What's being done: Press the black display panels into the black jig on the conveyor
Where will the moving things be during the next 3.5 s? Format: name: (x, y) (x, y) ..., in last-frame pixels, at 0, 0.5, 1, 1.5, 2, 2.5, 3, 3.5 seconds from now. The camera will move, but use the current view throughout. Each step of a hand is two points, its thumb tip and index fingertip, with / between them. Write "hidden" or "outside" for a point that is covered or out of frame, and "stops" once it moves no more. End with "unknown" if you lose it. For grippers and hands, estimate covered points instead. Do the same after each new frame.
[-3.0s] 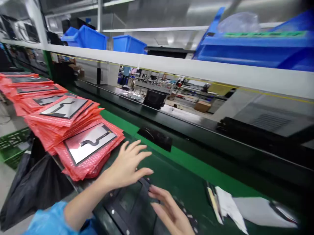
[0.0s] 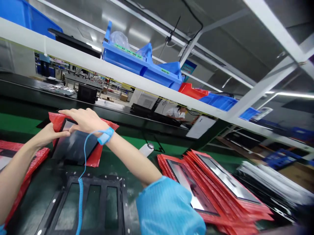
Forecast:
stack of display panels: (75, 145) (85, 141) (88, 143) stops
bunch of red bubble-wrap sleeves: (81, 127) (91, 121) (96, 122) (97, 124) (96, 124) (95, 122) (96, 115) (99, 119)
left hand: (71, 132)/(70, 123) (81, 126)/(80, 121) (87, 121)/(84, 106) (106, 124)/(110, 115) (105, 124)/(106, 118) (103, 117)/(103, 121) (103, 104)/(102, 108) (103, 118)/(103, 119)
right hand: (72, 128)/(66, 109) (90, 140)/(97, 133) (97, 137)/(109, 124) (97, 136)/(108, 123) (97, 137)/(110, 123) (98, 136)/(109, 122) (97, 136)/(103, 127) (100, 137)/(103, 129)

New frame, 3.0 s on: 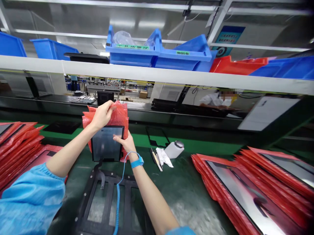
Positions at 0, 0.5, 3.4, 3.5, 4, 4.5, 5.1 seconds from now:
stack of display panels: (107, 144) (107, 144) (107, 141) (105, 143) (95, 141) stops
left hand: (114, 106)/(114, 111) (117, 120)/(118, 120) (103, 138)/(100, 136) (101, 139)/(98, 137) (94, 141)/(92, 137) (89, 139)/(87, 137) (90, 139)/(88, 137)
right hand: (114, 137)/(119, 128) (116, 138)/(120, 130) (114, 148)/(123, 141) (113, 149)/(120, 142) (99, 156)/(114, 147) (113, 150)/(111, 147) (115, 139)/(114, 140)

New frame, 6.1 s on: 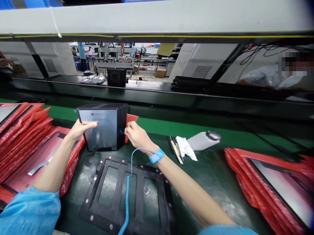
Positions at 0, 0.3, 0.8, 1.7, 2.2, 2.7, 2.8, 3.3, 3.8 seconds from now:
right hand: (127, 132)/(126, 134) (125, 129)/(124, 130) (125, 131)/(125, 133) (124, 129)/(123, 129) (123, 130)/(121, 129) (123, 135)/(123, 137) (122, 133)/(120, 133) (120, 133)/(120, 135) (116, 131)/(115, 131)

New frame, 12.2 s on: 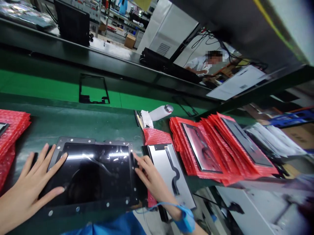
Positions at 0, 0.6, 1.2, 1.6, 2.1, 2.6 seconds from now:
glossy black display panel: (94, 172) (91, 170) (93, 174) (96, 176) (95, 176) (101, 176)
left hand: (62, 181)/(67, 155) (54, 188)/(63, 161) (62, 207)/(55, 168) (65, 215)/(54, 167) (63, 217)/(53, 167) (60, 211)/(57, 178)
right hand: (137, 168)/(132, 152) (128, 189)/(136, 157) (114, 152)/(105, 140) (106, 151)/(98, 143) (97, 150)/(98, 142) (103, 145)/(105, 134)

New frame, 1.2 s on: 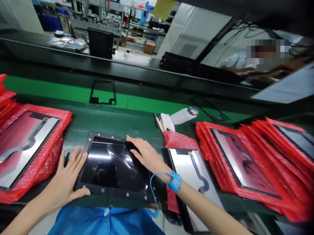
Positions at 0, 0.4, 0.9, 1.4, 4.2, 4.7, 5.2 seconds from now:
glossy black display panel: (115, 165) (118, 167) (117, 166) (123, 165) hidden hidden hidden
glossy black display panel: hidden hidden hidden hidden hidden (131, 172) (123, 164)
left hand: (90, 188)/(87, 155) (93, 194)/(87, 153) (92, 195)/(87, 154) (93, 185)/(91, 161) (92, 182)/(99, 169) (91, 173)/(97, 152) (91, 167)/(95, 148)
right hand: (133, 149)/(126, 138) (127, 148)/(120, 140) (120, 145)/(120, 139) (125, 139)/(126, 132) unknown

